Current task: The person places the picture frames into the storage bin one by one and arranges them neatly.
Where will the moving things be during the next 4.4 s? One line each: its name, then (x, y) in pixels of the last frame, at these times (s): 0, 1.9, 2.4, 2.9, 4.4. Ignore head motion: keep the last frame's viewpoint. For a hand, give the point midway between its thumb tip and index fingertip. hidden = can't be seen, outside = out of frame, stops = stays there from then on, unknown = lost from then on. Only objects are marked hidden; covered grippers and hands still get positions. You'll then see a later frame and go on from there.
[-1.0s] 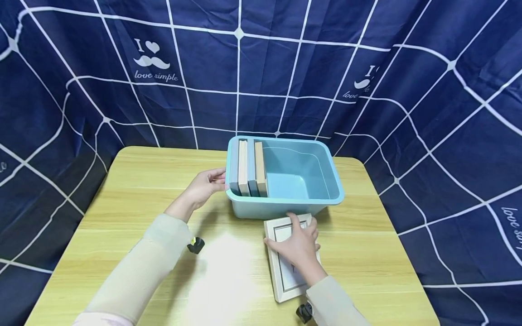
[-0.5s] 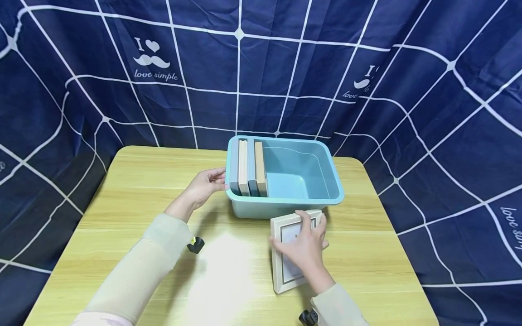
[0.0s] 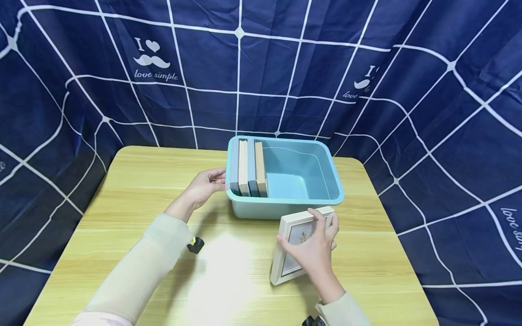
white picture frame: (301, 245) (308, 150) (293, 158) (288, 163) hidden
right hand: (302, 224) (309, 144) (294, 153) (288, 163) unknown

